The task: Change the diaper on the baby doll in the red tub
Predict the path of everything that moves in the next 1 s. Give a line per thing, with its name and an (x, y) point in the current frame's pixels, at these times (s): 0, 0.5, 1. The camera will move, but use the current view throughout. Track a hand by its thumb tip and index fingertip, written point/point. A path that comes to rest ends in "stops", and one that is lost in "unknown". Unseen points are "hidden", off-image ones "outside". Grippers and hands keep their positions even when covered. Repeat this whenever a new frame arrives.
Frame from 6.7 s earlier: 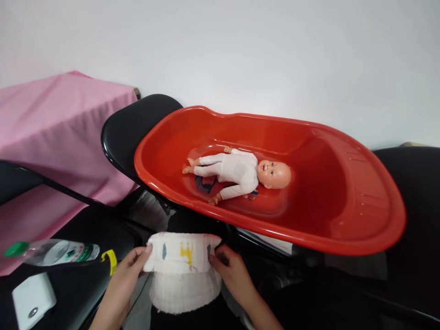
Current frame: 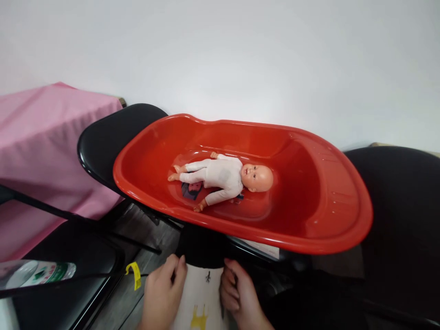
white diaper with giraffe print: (201, 301) (199, 309) (190, 306)
right hand: (225, 262)/(232, 285) (222, 260)/(226, 289) (209, 257)/(210, 290)

